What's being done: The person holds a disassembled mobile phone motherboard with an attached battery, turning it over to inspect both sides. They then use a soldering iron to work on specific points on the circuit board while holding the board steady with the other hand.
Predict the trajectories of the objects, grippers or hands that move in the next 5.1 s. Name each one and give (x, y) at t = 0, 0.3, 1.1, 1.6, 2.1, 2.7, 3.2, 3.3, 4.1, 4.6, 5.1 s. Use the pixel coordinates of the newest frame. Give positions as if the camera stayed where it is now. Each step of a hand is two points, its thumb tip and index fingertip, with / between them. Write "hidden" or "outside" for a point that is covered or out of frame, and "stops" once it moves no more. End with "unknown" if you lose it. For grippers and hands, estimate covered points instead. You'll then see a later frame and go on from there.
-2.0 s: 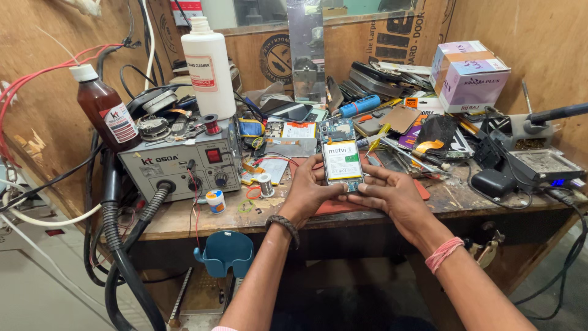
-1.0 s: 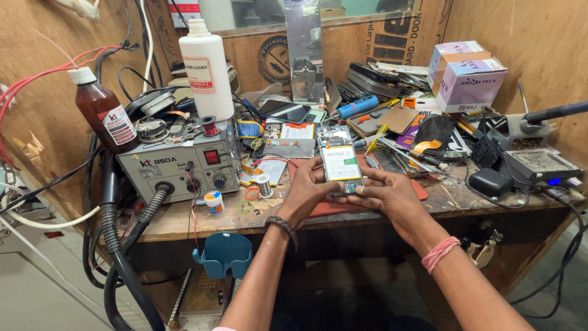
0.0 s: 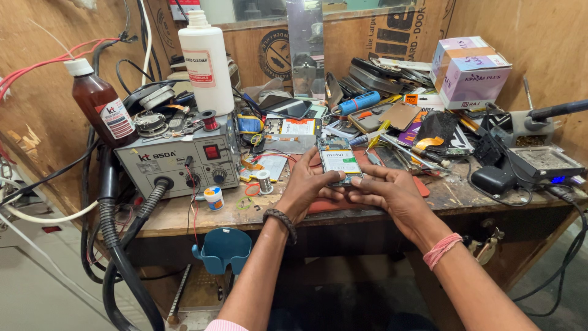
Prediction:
opened phone with motherboard and battery: (339, 159) (340, 159) (340, 158) (341, 157) (343, 155) stops
left hand: (341, 175)/(332, 148) (342, 175)/(322, 143) (343, 176)/(314, 141) (344, 181)/(313, 135) (346, 185)/(314, 131) (341, 188)/(317, 131) (343, 189)/(317, 130) (342, 189)/(317, 130) (354, 191)/(324, 125) (348, 188)/(322, 127) (348, 188)/(321, 128)

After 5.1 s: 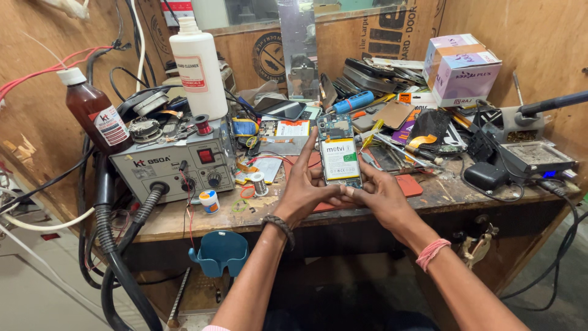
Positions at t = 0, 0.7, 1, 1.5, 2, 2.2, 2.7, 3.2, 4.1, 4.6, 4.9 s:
opened phone with motherboard and battery: (339, 154) (338, 155) (336, 153) (330, 149) (348, 153) (347, 152) (333, 150) (343, 153) (363, 163) stops
thin white-handled tool: hidden hidden hidden hidden hidden (359, 189) (352, 184) (396, 147) hidden hidden hidden
left hand: (340, 188)/(313, 129) (341, 188)/(312, 129) (340, 187)/(309, 128) (335, 181)/(305, 137) (326, 175)/(328, 147) (319, 166)/(321, 148) (308, 164)/(307, 149) (310, 162)/(309, 144) (324, 164)/(329, 156) stops
right hand: (345, 189)/(341, 161) (353, 189)/(346, 160) (353, 187)/(346, 159) (366, 174)/(353, 160) (353, 164)/(351, 157) (354, 172)/(358, 172) (362, 190)/(367, 185) (403, 152)/(406, 147) (382, 165)/(391, 150) stops

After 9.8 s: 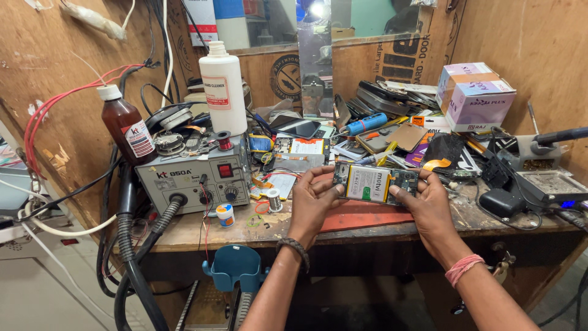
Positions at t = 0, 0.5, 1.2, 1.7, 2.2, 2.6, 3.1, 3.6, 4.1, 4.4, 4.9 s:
left hand: (340, 186)/(334, 171) (337, 187)/(335, 183) (332, 179)/(334, 177) (334, 181)/(333, 177) (342, 187)/(334, 170) (343, 188)/(335, 173) (340, 184)/(332, 175) (338, 182)/(337, 175) (337, 183)/(337, 174) (338, 185)/(339, 178) (340, 186)/(339, 180)

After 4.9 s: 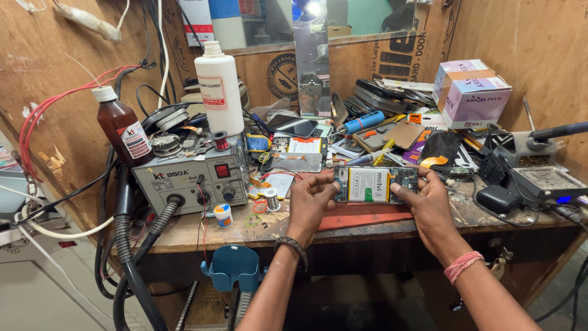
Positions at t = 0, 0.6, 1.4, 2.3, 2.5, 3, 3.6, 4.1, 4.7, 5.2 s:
opened phone with motherboard and battery: (376, 185) (378, 189) (376, 185) (379, 183) (379, 184) (379, 183) (377, 184) (375, 186) (375, 189) (366, 169)
left hand: (337, 185)/(335, 179) (341, 192)/(340, 183) (345, 189)/(346, 176) (346, 190)/(346, 184) (345, 190)/(347, 184) (346, 190)/(347, 183) (343, 189)/(344, 184) (343, 192)/(342, 183) (343, 190)/(342, 184) (328, 180)/(330, 176)
right hand: (394, 186)/(405, 167) (389, 188)/(403, 168) (352, 188)/(362, 170) (350, 186)/(362, 172) (350, 188)/(362, 174) (350, 186)/(361, 171) (350, 196)/(355, 169) (348, 197)/(355, 173) (355, 199)/(358, 161) (427, 173)/(437, 165)

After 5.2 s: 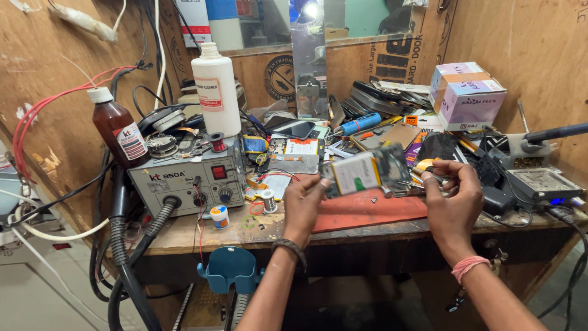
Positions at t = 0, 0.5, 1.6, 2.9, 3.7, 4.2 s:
opened phone with motherboard and battery: (365, 171) (354, 166) (363, 185) stops
tiny dark phone component: (374, 200) (370, 202) hidden hidden (354, 213) (352, 214)
left hand: (327, 182)/(329, 178) (322, 179)/(325, 179) (334, 190)/(332, 190) stops
right hand: (425, 175)/(434, 167) (373, 204)/(378, 198) (356, 195)/(352, 187) (357, 187)/(352, 182) (362, 187)/(357, 183) (359, 211)/(350, 207)

